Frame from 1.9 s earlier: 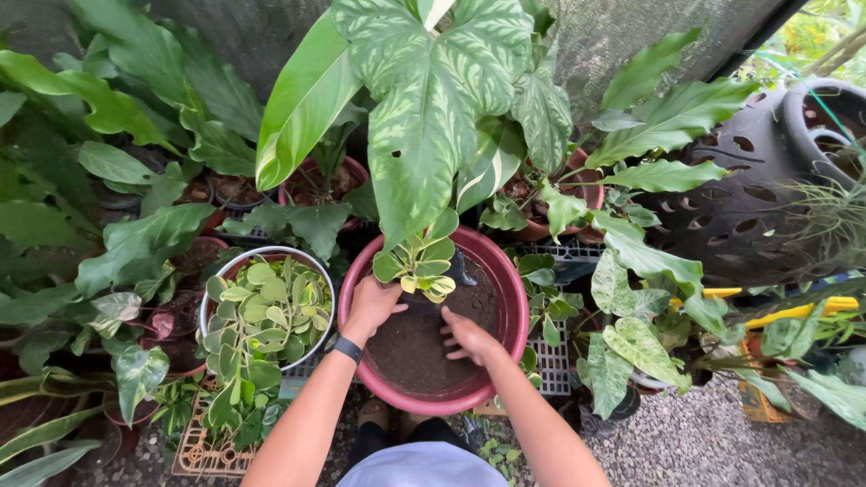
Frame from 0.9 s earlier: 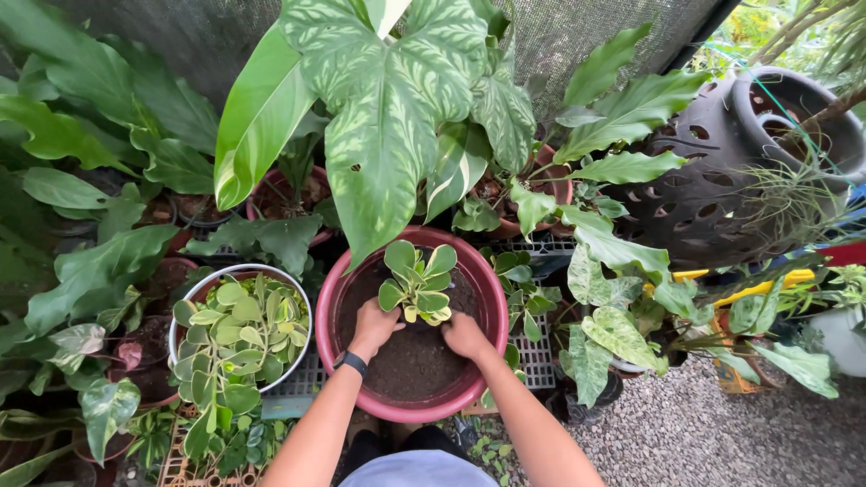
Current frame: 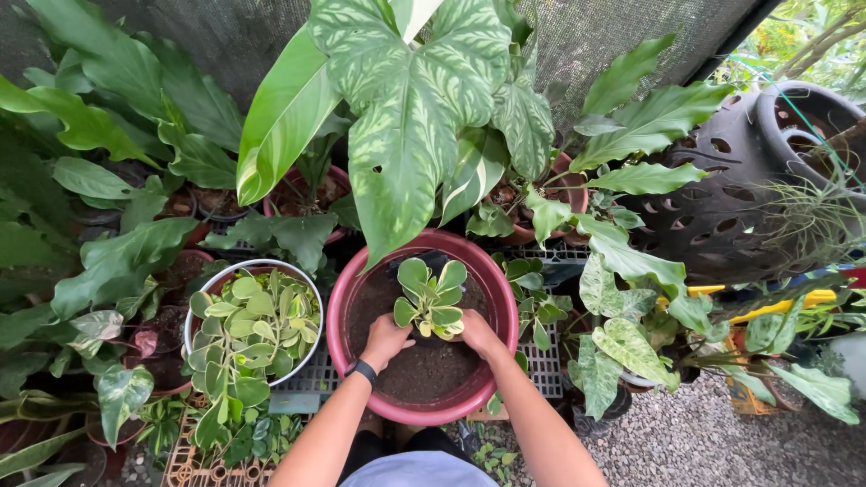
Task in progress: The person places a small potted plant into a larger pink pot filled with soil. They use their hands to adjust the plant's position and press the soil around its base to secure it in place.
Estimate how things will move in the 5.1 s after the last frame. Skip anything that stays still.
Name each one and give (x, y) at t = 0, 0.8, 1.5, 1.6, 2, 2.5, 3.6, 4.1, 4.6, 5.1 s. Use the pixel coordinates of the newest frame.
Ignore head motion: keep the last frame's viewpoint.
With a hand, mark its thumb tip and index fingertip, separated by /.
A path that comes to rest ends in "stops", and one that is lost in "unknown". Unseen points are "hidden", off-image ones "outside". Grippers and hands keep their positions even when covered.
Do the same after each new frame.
left hand: (411, 323)/(412, 317) (424, 307)/(416, 281) (416, 314)/(413, 291) (414, 314)/(413, 293) (411, 315)/(416, 302) (410, 325)/(411, 310) (426, 337)/(415, 316) (414, 343)/(413, 321) (411, 344)/(409, 332) (407, 330)/(411, 323)
right hand: (447, 314)/(439, 316) (444, 309)/(446, 299) (433, 310)/(428, 305) (435, 312)/(427, 296) (438, 326)/(439, 314) (448, 385)/(436, 352) (464, 330)/(464, 324) (456, 337)/(458, 330) (426, 398)/(422, 378) (407, 353)/(401, 343)

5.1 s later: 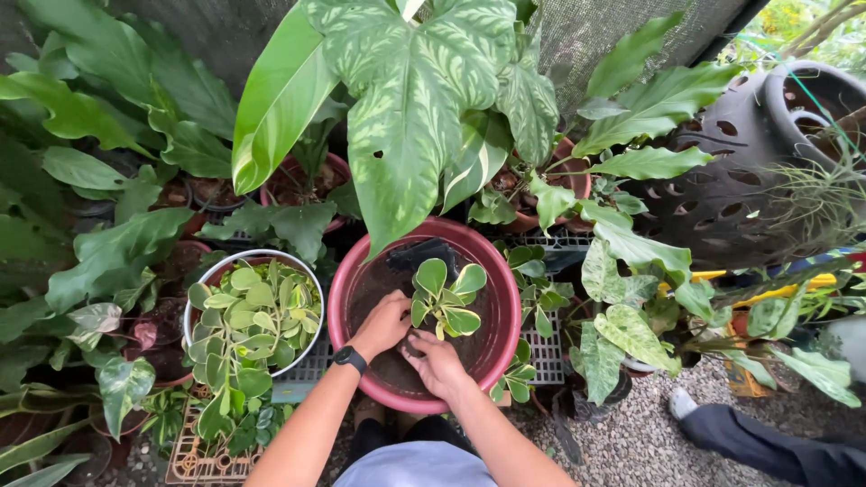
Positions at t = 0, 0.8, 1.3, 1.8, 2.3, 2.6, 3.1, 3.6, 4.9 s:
left hand: (411, 316)/(416, 310) (421, 323)/(421, 301) (416, 321)/(412, 291) (386, 320)/(387, 316) (418, 318)/(425, 305) (422, 325)/(428, 305) (425, 328)/(428, 303) (422, 328)/(429, 312) (411, 315)/(422, 304)
right hand: (411, 339)/(405, 330) (448, 344)/(444, 328) (458, 323)/(457, 313) (456, 314)/(449, 300) (449, 319)/(442, 311) (445, 316)/(438, 308) (445, 317)/(438, 304) (450, 298)/(438, 297) (449, 319)/(443, 308)

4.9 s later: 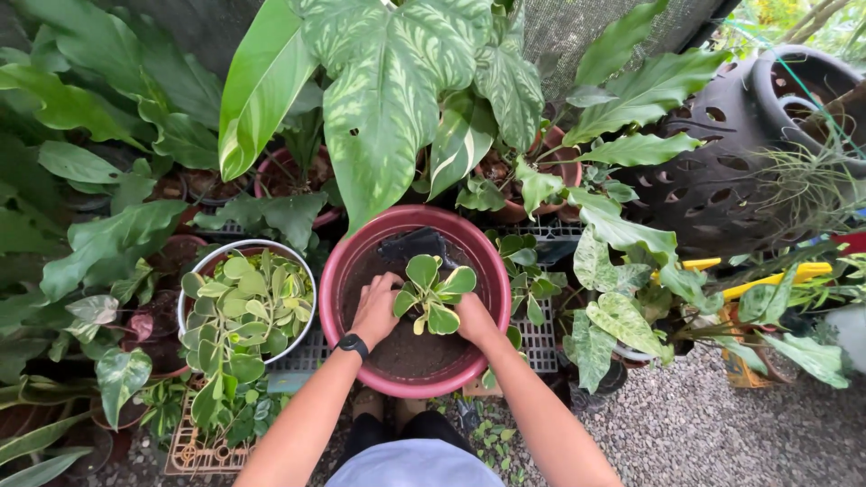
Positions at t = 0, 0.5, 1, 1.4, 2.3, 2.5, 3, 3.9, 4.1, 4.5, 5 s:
left hand: (400, 309)/(411, 298) (408, 303)/(408, 297) (402, 300)/(409, 285) (402, 300)/(406, 288) (402, 305)/(407, 295) (410, 320)/(407, 309) (403, 308)/(401, 308) (415, 299)/(420, 279) (423, 296)/(425, 273) (421, 296)/(421, 276) (411, 297)/(417, 283)
right hand: (438, 312)/(432, 302) (431, 308)/(427, 299) (432, 305)/(428, 295) (432, 303)/(429, 294) (436, 311)/(429, 299) (439, 316)/(433, 303) (443, 313)/(446, 304) (451, 330)/(440, 314) (441, 298)/(439, 291) (434, 290)/(425, 283) (445, 299)/(437, 285)

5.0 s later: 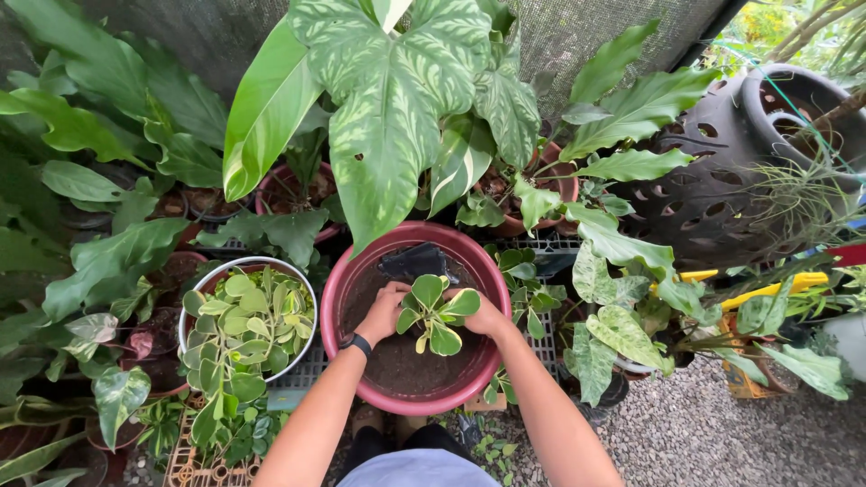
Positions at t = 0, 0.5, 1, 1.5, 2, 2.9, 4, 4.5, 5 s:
small variegated plant in black pot: (434, 315) (435, 316) (434, 318) (434, 316) (424, 301) (431, 308) stops
left hand: (412, 310)/(418, 297) (400, 328)/(407, 309) (396, 314)/(405, 304) (406, 324)/(411, 310) (410, 330)/(415, 315) (398, 316)/(406, 300) (394, 322)/(400, 315) (389, 319)/(394, 317) (401, 318)/(399, 312)
right hand: (445, 313)/(438, 299) (430, 393)/(428, 366) (410, 336)/(412, 324) (438, 346)/(435, 332) (427, 348)/(424, 321) (443, 322)/(440, 313) (442, 321)/(440, 309) (444, 319)/(446, 307) (446, 317)/(450, 312)

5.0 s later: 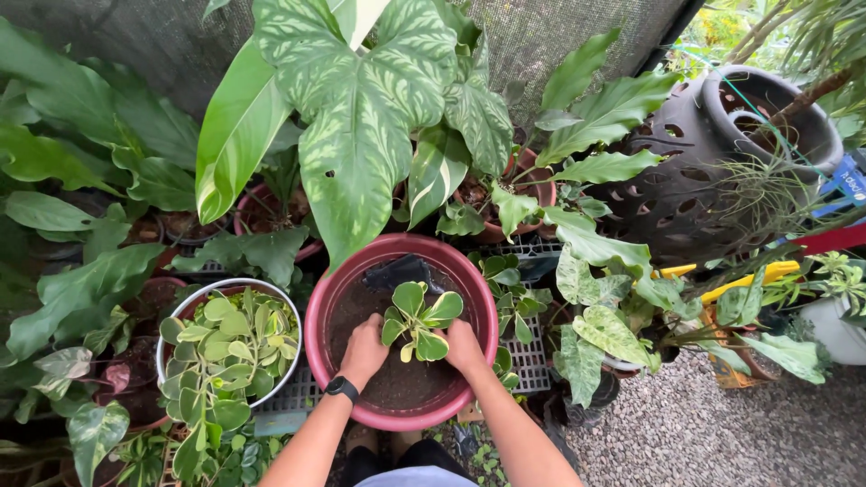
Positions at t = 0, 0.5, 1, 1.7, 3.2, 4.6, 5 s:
left hand: (388, 331)/(384, 325) (392, 329)/(389, 319) (395, 331)/(395, 325) (391, 335)/(392, 332) (413, 344)/(410, 329) (398, 340)/(400, 327) (396, 338)/(400, 325)

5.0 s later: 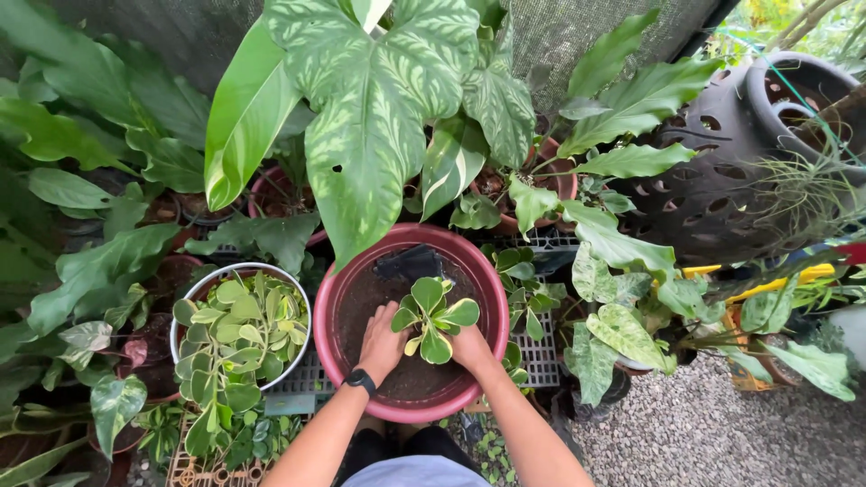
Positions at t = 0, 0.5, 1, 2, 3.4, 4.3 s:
small variegated plant in black pot: (432, 321) (430, 321) (432, 322) (434, 317) (438, 257) (439, 249)
left hand: (406, 331)/(410, 318) (409, 328)/(409, 319) (401, 326)/(398, 319) (406, 329)/(403, 317) (448, 318)/(430, 255) (447, 304)/(423, 247)
right hand: (433, 330)/(432, 323) (440, 328)/(437, 318) (441, 327)/(438, 321) (435, 335)/(432, 323) (473, 263)/(457, 251) (443, 300)/(451, 268)

